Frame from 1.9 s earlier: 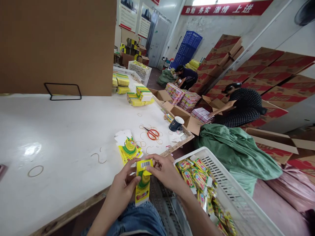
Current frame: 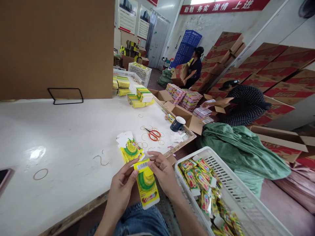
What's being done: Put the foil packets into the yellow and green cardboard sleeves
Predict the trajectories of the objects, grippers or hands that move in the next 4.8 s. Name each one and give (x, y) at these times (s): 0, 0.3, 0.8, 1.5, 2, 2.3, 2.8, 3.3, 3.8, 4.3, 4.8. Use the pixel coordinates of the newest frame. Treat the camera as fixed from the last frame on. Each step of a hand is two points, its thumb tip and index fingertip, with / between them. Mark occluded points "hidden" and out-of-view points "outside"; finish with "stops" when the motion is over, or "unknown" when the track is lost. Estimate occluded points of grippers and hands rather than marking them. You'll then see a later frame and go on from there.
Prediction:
yellow and green cardboard sleeve: (147, 184) (203, 163) hidden hidden hidden hidden hidden hidden hidden hidden hidden
yellow and green cardboard sleeve: (130, 149) (130, 149) (144, 149) (125, 177) (128, 177) (129, 180) (137, 179) (138, 174) (149, 189) (142, 182) (141, 182)
left hand: (140, 168)/(140, 158) (134, 164)/(132, 154) (136, 164)/(136, 155) (129, 175)/(136, 158) (125, 171)/(130, 157) (128, 170)/(134, 161) (134, 168)/(139, 163) (136, 170)/(129, 161) (144, 181)/(139, 169) (141, 176)/(140, 161) (140, 177)/(138, 159)
right hand: (146, 162)/(146, 156) (192, 154)/(191, 151) (147, 147)/(146, 148) (137, 171)/(137, 166) (137, 169)/(131, 172) (141, 167)/(139, 155) (144, 163)/(147, 151) (141, 164)/(142, 170) (150, 165)/(148, 169) (150, 165)/(143, 164) (143, 168)/(140, 158)

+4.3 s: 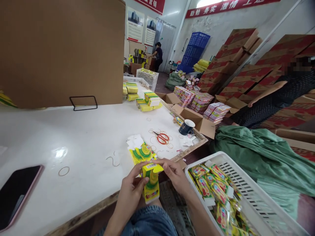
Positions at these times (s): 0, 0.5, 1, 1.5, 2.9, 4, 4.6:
yellow and green cardboard sleeve: (152, 182) (151, 182) (206, 173) hidden hidden hidden hidden
yellow and green cardboard sleeve: (145, 151) (145, 151) (145, 151) (149, 154) (153, 187) (155, 183) hidden
left hand: (150, 177)/(149, 163) (149, 178)/(147, 161) (151, 171)/(151, 159) (143, 170)/(144, 161) (152, 185)/(146, 164) (155, 182)/(151, 163) (146, 178)/(152, 168)
right hand: (158, 167)/(152, 166) (152, 170)/(149, 161) (195, 160)/(193, 158) (155, 151)/(155, 148) (157, 166)/(154, 169) (155, 165)/(155, 164) (153, 156)/(154, 152)

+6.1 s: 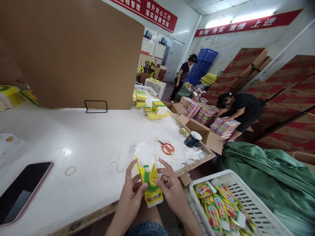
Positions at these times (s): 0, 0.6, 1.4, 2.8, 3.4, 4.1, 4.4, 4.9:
yellow and green cardboard sleeve: (151, 183) (158, 195) (166, 196) hidden hidden hidden hidden hidden
yellow and green cardboard sleeve: hidden (146, 160) (146, 160) (147, 181) (147, 184) (159, 196) (158, 191) (158, 194)
left hand: (148, 181)/(138, 162) (155, 189)/(153, 169) (164, 189)/(162, 171) (149, 178)/(150, 167) (145, 176)/(142, 169) (157, 193)/(151, 170) (156, 188)/(154, 169) (157, 189)/(154, 168)
right hand: (156, 178)/(157, 163) (164, 173)/(158, 169) (170, 177)/(167, 175) (153, 180)/(151, 182) (150, 181)/(151, 180) (162, 175)/(159, 180) (168, 171)/(159, 172) (159, 179)/(157, 171)

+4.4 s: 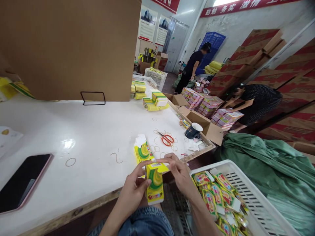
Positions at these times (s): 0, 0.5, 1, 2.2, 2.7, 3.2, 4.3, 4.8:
yellow and green cardboard sleeve: (144, 151) (144, 151) (143, 153) (145, 168) (153, 186) (153, 179) (158, 184) hidden
yellow and green cardboard sleeve: hidden hidden hidden hidden (141, 151) (141, 151) (141, 151) (145, 156)
left hand: (154, 179)/(152, 161) (155, 180)/(152, 160) (146, 173)/(150, 155) (142, 165)/(138, 155) (152, 185)/(146, 166) (152, 177)/(151, 159) (156, 177)/(157, 161) (149, 177)/(151, 161)
right hand: (166, 163)/(157, 163) (157, 170)/(155, 162) (184, 163)/(184, 159) (149, 167)/(148, 168) (158, 167)/(157, 167) (161, 164)/(157, 160) (170, 168)/(169, 168) (156, 159)/(156, 154)

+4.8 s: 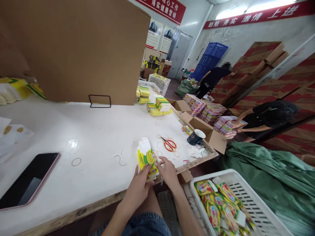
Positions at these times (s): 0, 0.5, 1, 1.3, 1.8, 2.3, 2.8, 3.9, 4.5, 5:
yellow and green cardboard sleeve: (149, 161) (149, 171) (149, 175) (149, 177) (156, 184) (158, 187) (156, 185) hidden hidden hidden
yellow and green cardboard sleeve: hidden hidden hidden hidden (146, 155) (146, 155) (146, 155) (153, 163) (150, 173) (156, 181)
left hand: (152, 181)/(154, 166) (146, 170)/(150, 161) (143, 170)/(151, 164) (145, 167)/(148, 163) (154, 180)/(151, 164) (157, 183)/(155, 164) (155, 180)/(152, 162) (147, 168)/(147, 159) (147, 169)/(151, 165) (154, 180)/(150, 162)
right hand: (159, 163)/(159, 158) (157, 172)/(156, 167) (156, 173)/(153, 172) (152, 174)/(151, 179) (162, 171)/(158, 165) (169, 168)/(162, 168) (160, 174)/(159, 165) (163, 163)/(162, 160) (155, 173)/(154, 176) (161, 170)/(159, 161)

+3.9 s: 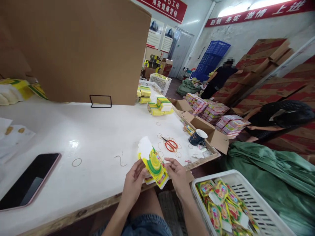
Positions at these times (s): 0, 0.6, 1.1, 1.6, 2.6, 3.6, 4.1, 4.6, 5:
yellow and green cardboard sleeve: (154, 165) (151, 174) (157, 183) (161, 190) hidden hidden hidden hidden hidden
yellow and green cardboard sleeve: hidden hidden (148, 159) (148, 159) (150, 162) (151, 176) (150, 187) (154, 187) (158, 184)
left hand: (148, 169)/(148, 160) (148, 171)/(152, 166) (155, 182)/(151, 163) (162, 187)/(157, 165) (155, 179)/(153, 161) (151, 173)/(153, 162) (148, 175)/(155, 167) (153, 174)/(157, 170) (155, 179)/(148, 160)
right hand: (164, 164)/(163, 161) (156, 174)/(155, 177) (163, 172)/(160, 163) (173, 168)/(164, 169) unknown

